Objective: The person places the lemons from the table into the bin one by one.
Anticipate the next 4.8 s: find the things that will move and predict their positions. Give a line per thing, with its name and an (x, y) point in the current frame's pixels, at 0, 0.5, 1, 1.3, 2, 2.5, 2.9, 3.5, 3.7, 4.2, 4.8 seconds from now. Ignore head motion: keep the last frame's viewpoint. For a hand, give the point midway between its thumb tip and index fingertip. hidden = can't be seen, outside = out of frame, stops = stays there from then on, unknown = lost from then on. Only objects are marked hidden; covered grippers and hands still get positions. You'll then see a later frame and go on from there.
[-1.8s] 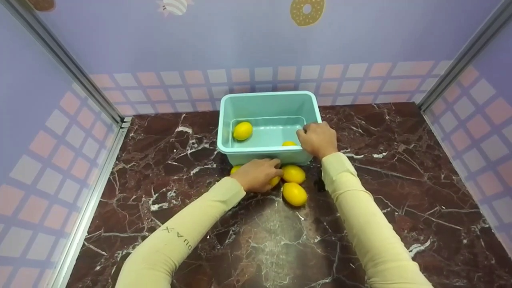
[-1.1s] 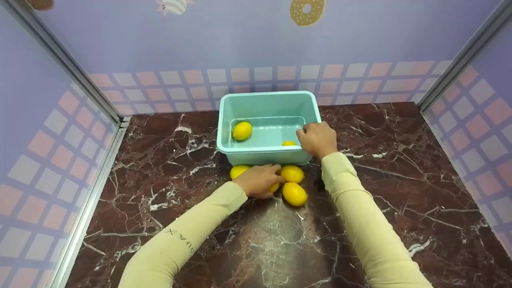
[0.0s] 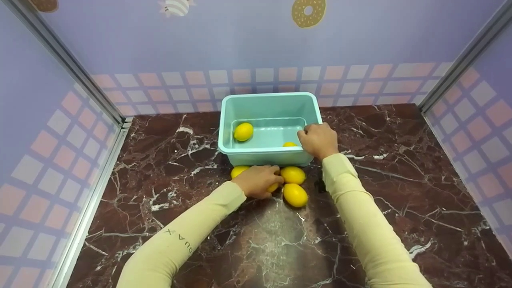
yellow lemon: (269, 185) (268, 183) (268, 182) (269, 181) (270, 178) (272, 176) (272, 173) (274, 170) (275, 168) (277, 163) (277, 157)
left hand: (274, 187) (272, 185) (272, 184) (273, 183) (273, 181) (275, 177) (276, 176) (276, 173) (277, 170) (278, 166) (279, 160)

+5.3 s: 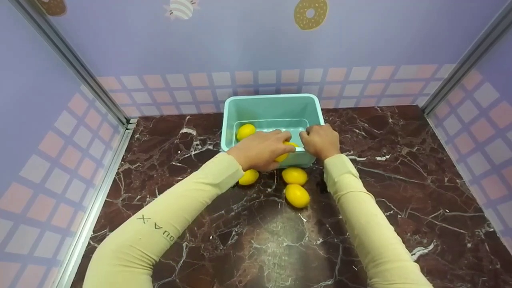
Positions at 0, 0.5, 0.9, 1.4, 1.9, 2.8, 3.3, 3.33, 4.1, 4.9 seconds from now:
yellow lemon: (279, 153) (280, 148) (278, 143) (277, 137) (276, 134) (272, 129) (271, 125) (271, 125) (274, 123) (274, 122)
left hand: (282, 154) (283, 149) (281, 145) (281, 139) (279, 135) (276, 130) (275, 127) (275, 126) (279, 125) (278, 123)

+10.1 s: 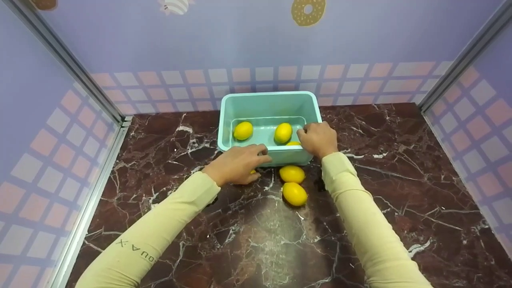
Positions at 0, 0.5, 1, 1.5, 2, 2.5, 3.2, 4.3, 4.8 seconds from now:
yellow lemon: (244, 174) (244, 174) (244, 174) (244, 174) (245, 173) (245, 174) (247, 184) stops
left hand: (263, 165) (259, 171) (253, 173) (249, 175) (247, 176) (248, 176) (251, 184) stops

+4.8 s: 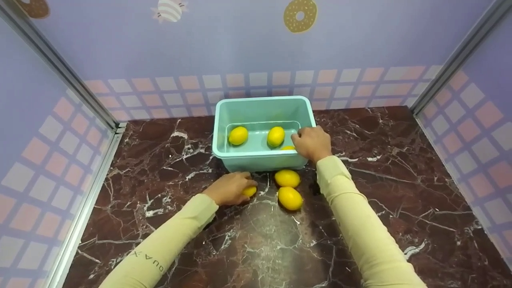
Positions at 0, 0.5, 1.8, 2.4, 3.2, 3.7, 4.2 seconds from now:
yellow lemon: (246, 190) (247, 187) (249, 182) (252, 177) (253, 172) (255, 166) (256, 157)
left hand: (250, 189) (252, 187) (254, 182) (255, 177) (257, 174) (257, 168) (259, 158)

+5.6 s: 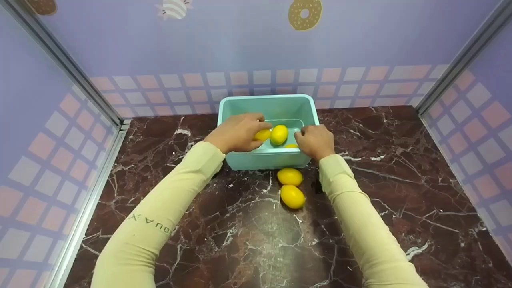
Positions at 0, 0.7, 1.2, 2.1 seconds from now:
yellow lemon: (259, 133) (261, 128) (261, 124) (262, 120)
left hand: (265, 133) (266, 127) (266, 124) (267, 120)

